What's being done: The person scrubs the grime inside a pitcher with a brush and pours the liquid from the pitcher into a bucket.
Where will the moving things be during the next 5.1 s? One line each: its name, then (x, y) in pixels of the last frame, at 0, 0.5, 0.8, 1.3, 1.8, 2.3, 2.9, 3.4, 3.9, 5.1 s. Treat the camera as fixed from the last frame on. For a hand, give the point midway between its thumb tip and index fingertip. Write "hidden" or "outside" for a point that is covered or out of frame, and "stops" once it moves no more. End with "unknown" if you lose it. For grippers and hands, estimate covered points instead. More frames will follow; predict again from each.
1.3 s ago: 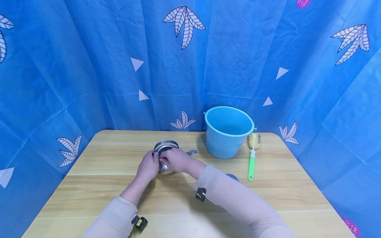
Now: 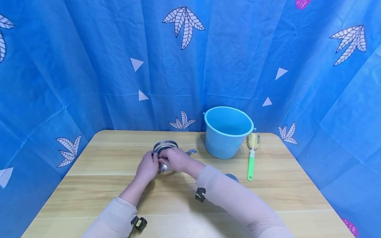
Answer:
round perforated metal tea strainer: (166, 152) (165, 152) (165, 152) (165, 150) (165, 147) (166, 146) (168, 146) (172, 148) (177, 150) (189, 157)
right hand: (157, 162) (157, 161) (158, 161) (157, 157) (157, 154) (157, 152) (160, 153) (164, 157) (170, 159) (181, 167)

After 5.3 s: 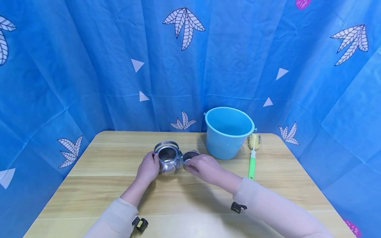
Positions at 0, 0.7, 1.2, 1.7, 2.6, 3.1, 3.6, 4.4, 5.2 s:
round perforated metal tea strainer: (191, 158) (195, 162) (197, 166) (198, 169) (199, 173) (200, 174) (200, 175) stops
right hand: (183, 169) (189, 174) (191, 177) (192, 180) (194, 184) (194, 185) (196, 187) (198, 190) (197, 190)

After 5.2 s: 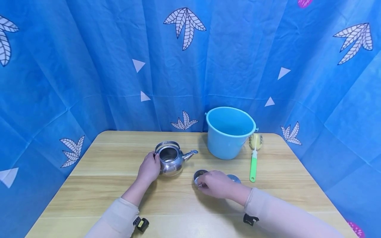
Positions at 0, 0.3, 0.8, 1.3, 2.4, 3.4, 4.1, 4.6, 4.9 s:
right hand: (198, 191) (198, 189) (202, 184) (210, 177) (226, 169) (239, 164) (243, 162) (246, 162) (248, 162)

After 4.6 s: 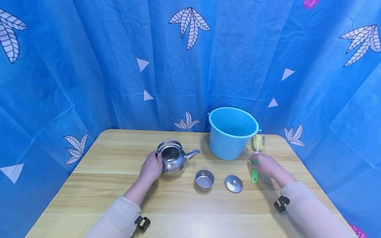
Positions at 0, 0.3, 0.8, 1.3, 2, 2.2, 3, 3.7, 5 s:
green-handled yellow sponge brush: (256, 160) (256, 160) (256, 160) (255, 160) (255, 161) (254, 160) (252, 157) (255, 154) (255, 147)
right hand: (248, 163) (250, 163) (252, 162) (252, 161) (251, 161) (250, 161) (249, 160) (248, 157) (250, 149)

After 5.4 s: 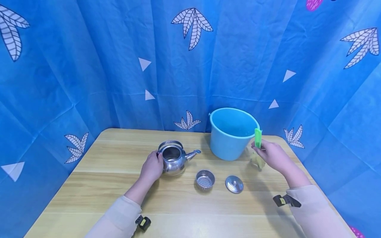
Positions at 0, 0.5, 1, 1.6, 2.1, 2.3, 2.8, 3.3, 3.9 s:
green-handled yellow sponge brush: (258, 147) (257, 145) (255, 142) (250, 137) (246, 134) (244, 133) (237, 130) (227, 128) (213, 129)
right hand: (251, 148) (250, 146) (248, 143) (243, 138) (238, 134) (236, 133) (229, 129) (220, 126) (205, 128)

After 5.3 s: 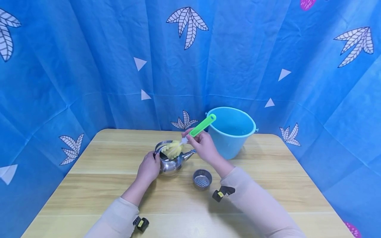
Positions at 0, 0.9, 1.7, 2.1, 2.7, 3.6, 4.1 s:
green-handled yellow sponge brush: (189, 136) (181, 138) (175, 139) (173, 140) (172, 143) (172, 146) (170, 147)
right hand: (182, 135) (174, 138) (167, 139) (166, 141) (165, 145) (165, 147) (163, 149)

